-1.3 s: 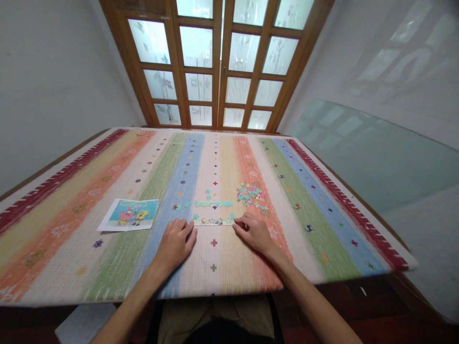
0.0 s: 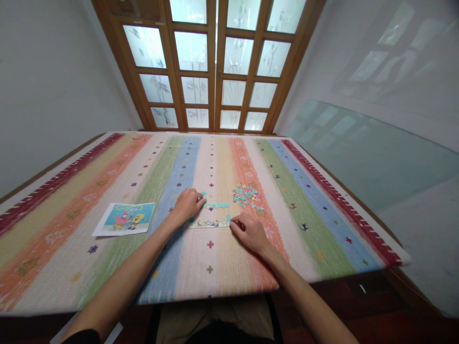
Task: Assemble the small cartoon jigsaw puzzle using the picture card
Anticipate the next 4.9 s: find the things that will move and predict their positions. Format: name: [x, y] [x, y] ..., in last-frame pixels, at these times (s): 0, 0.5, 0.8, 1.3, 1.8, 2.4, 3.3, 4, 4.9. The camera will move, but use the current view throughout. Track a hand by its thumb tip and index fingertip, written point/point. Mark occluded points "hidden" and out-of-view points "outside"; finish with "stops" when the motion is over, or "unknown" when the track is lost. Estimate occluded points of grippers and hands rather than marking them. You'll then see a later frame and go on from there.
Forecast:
small turquoise jigsaw piece: [204, 199] [204, 198] [204, 198] [204, 197] [222, 206] [229, 207] [233, 205] [220, 196] hidden
left hand: [205, 199]/[202, 205] [203, 200]/[204, 201] [204, 200]/[203, 202] [203, 198]/[203, 200] [222, 207]/[219, 209] [209, 209]/[212, 211] [236, 251]/[237, 233] stops
right hand: [233, 223]/[232, 226] [233, 222]/[232, 226] [233, 222]/[232, 226] [234, 221]/[233, 225] [227, 207]/[225, 210] [230, 206]/[232, 212] [234, 204]/[234, 208] [222, 196]/[220, 198] [205, 194]/[207, 195]

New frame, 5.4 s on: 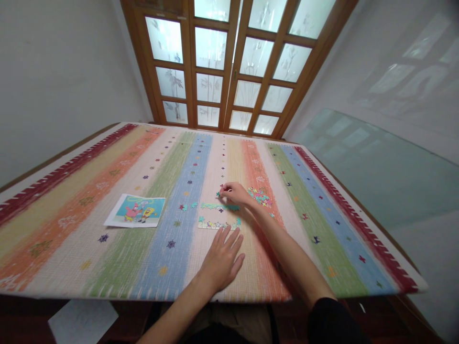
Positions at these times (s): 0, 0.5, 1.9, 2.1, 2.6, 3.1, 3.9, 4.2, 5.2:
small turquoise jigsaw piece: [219, 195] [238, 207] [240, 214] stops
left hand: [244, 255]/[245, 238] [243, 255]/[245, 238] [242, 255]/[245, 238] [240, 254]/[244, 238] [209, 239]/[204, 224] [208, 243]/[206, 227] [209, 246]/[207, 228] [207, 244]/[204, 227] [189, 207]/[194, 205]
right hand: [221, 195]/[220, 196] [239, 207]/[239, 209] [244, 215]/[238, 216] [245, 217]/[240, 218] [240, 226]/[239, 217] [241, 228]/[240, 218] [240, 230]/[239, 218] [240, 230]/[239, 218] [240, 231]/[241, 222]

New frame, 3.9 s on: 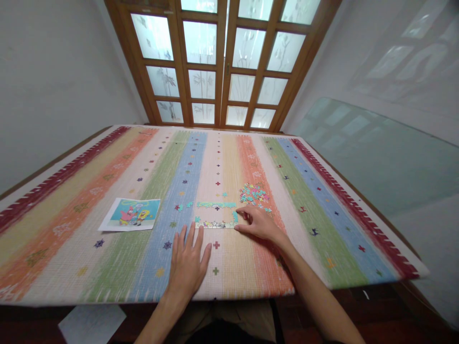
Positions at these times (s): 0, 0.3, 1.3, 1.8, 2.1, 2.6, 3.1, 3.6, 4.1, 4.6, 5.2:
small turquoise jigsaw piece: [190, 204] [190, 204] [189, 203] [190, 211] [195, 211] [197, 213] stops
left hand: [206, 245]/[204, 227] [204, 243]/[201, 226] [185, 207]/[190, 205] [188, 208]/[187, 210] [193, 208]/[191, 212] [195, 210]/[194, 213] [196, 213]/[195, 214] [196, 214]/[197, 215] [195, 212]/[196, 214] [199, 228]/[197, 215] [198, 228]/[197, 215]

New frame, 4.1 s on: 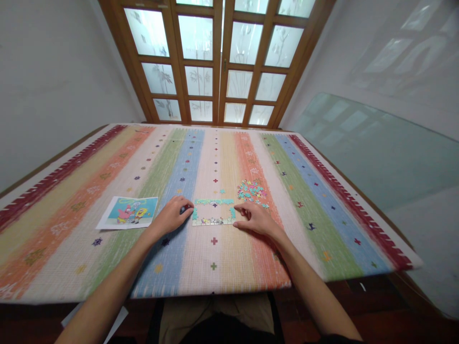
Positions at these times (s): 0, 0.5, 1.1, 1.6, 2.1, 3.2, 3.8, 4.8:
small turquoise jigsaw piece: hidden hidden hidden hidden hidden [179, 205] [179, 207] [223, 212]
left hand: [193, 209]/[193, 211] [196, 224]/[195, 212] [196, 224]/[195, 212] [196, 224]/[195, 212] [196, 224]/[195, 213] [181, 208]/[180, 206] [178, 208]/[179, 208] [223, 214]/[216, 213]
right hand: [236, 224]/[235, 211] [236, 224]/[234, 211] [237, 226]/[235, 212] [237, 226]/[235, 212] [236, 225]/[235, 212] [236, 224]/[235, 214] [236, 224]/[236, 213] [229, 213]/[227, 215]

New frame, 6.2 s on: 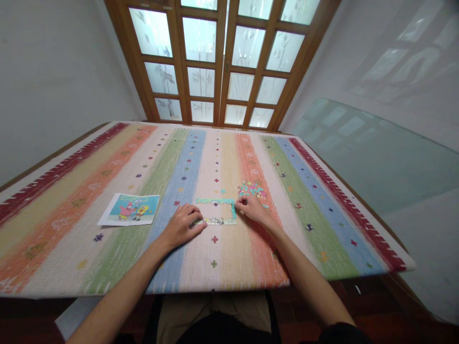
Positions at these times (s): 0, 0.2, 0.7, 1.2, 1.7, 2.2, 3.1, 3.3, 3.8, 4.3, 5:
small turquoise jigsaw piece: [223, 191] [223, 191] [223, 191] [223, 191] [223, 191] [223, 191] [223, 190] [220, 191] [202, 192] [197, 202] [196, 204]
left hand: [205, 223]/[202, 222] [205, 223]/[202, 222] [205, 223]/[202, 223] [205, 224]/[202, 223] [204, 223]/[200, 223] [204, 223]/[201, 223] [221, 192]/[224, 192] [219, 193]/[219, 191] [201, 190]/[204, 189] [194, 203]/[196, 204] [195, 202]/[196, 203]
right hand: [238, 205]/[238, 210] [238, 205]/[237, 210] [237, 208]/[235, 208] [236, 208]/[231, 209] [235, 214]/[234, 215] stops

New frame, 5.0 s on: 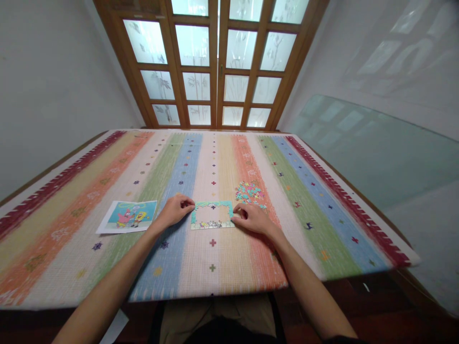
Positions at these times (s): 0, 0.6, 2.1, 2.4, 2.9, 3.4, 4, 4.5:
left hand: [193, 206]/[194, 207] [192, 208]/[196, 211] [195, 229]/[193, 217] [195, 229]/[192, 217] [195, 228]/[191, 216] [195, 227]/[193, 215] stops

